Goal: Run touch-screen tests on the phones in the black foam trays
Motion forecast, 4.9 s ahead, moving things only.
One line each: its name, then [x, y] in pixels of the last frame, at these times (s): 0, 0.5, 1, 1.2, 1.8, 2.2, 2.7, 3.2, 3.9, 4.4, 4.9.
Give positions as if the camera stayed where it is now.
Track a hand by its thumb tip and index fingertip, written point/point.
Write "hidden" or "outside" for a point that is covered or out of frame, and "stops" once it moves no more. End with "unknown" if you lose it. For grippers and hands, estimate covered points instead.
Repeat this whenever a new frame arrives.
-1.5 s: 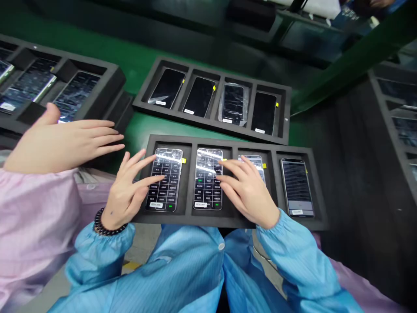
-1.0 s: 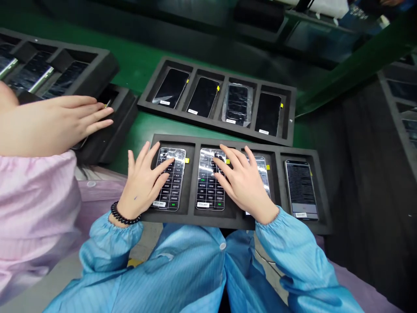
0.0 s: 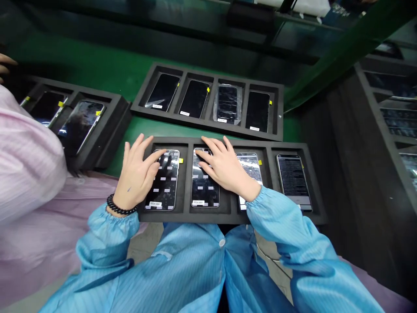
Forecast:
left hand: [156, 163]/[165, 152] [134, 151]/[148, 141] [140, 142]/[148, 133] [140, 141]/[148, 133] [142, 143]/[151, 135] [140, 142]/[150, 134] [141, 143]/[151, 135] stops
right hand: [200, 161]/[197, 152] [218, 168]/[214, 158] [209, 180]/[199, 172] [207, 189]/[195, 182] [220, 205]/[212, 197] [204, 220]/[195, 211] [227, 223]/[218, 215] [202, 190]/[195, 183] [207, 179]/[200, 176] [165, 161]/[153, 158] [184, 168]/[171, 164]

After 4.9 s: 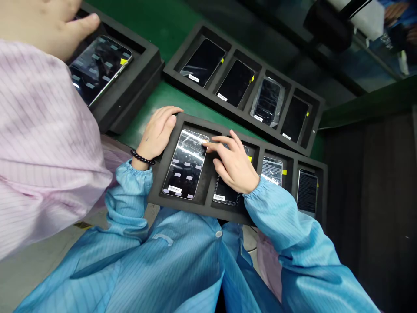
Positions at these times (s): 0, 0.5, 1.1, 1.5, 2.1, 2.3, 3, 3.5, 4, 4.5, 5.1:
left hand: [174, 115]/[184, 113] [174, 116]/[184, 113] [175, 115]/[184, 112] [175, 115]/[184, 112] [176, 115]/[185, 112] [176, 115]/[186, 112] [175, 116]/[184, 113] [176, 116]/[184, 113] [176, 117]/[182, 112] [193, 149]/[202, 138] [200, 152]/[209, 141]
right hand: [215, 160]/[202, 152] [192, 174]/[177, 168] [209, 191]/[197, 185] [184, 202]/[172, 189] [202, 220]/[191, 209] [195, 216]/[185, 199] [212, 165]/[204, 146] [208, 187]/[199, 166] [197, 186]/[190, 164] [246, 163]/[236, 152] [245, 162]/[235, 153]

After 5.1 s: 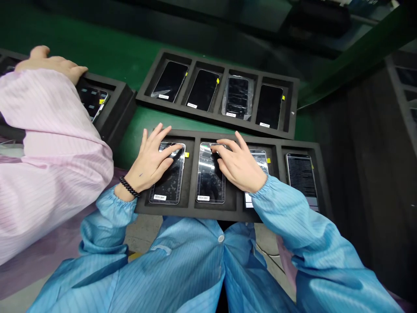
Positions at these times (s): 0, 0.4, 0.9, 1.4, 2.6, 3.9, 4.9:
left hand: [172, 158]/[184, 147] [172, 157]/[182, 143] [139, 103]/[162, 106] [147, 106]/[165, 113] [148, 108]/[167, 116] [144, 106]/[168, 117] [150, 110]/[168, 119]
right hand: [220, 158]/[210, 152] [238, 158]/[228, 151] [237, 186]/[223, 178] [230, 189]/[214, 183] [210, 211]/[195, 204] [215, 215]/[201, 212] [192, 159]/[177, 154]

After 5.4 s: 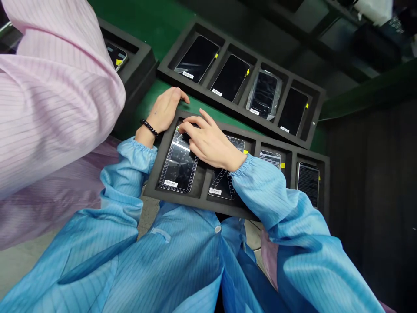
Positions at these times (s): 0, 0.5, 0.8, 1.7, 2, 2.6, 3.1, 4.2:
right hand: [193, 139]/[181, 137] [216, 144]/[203, 142] [212, 162]/[198, 159] [194, 142]/[179, 135] [188, 152]/[171, 145] [171, 203]/[155, 194] [202, 198]/[189, 195] [175, 202]/[156, 195]

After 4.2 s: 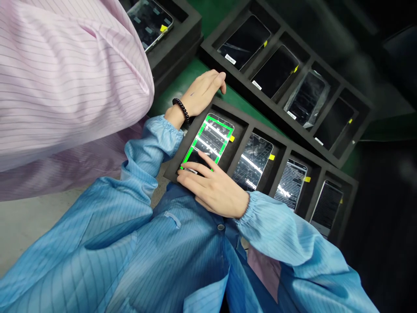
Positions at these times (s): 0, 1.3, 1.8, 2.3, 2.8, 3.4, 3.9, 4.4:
right hand: [195, 192]/[177, 180] [195, 188]/[179, 180] [215, 173]/[198, 164] [221, 130]/[210, 121] [220, 150]/[206, 139] [218, 180]/[204, 168] [237, 168]/[222, 157] [234, 155]/[222, 141]

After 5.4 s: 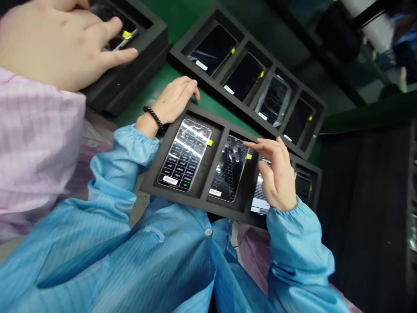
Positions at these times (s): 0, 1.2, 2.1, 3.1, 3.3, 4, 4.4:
left hand: [198, 76]/[200, 102] [198, 79]/[200, 101] [199, 79]/[199, 101] [199, 78]/[200, 102] [199, 79]/[201, 102] [197, 84]/[202, 97] [182, 172]/[205, 140]
right hand: [258, 162]/[248, 148] [231, 208]/[213, 200] [236, 153]/[227, 143] [244, 202]/[229, 184] [246, 215]/[231, 199] [273, 185]/[255, 178] [264, 183]/[252, 171]

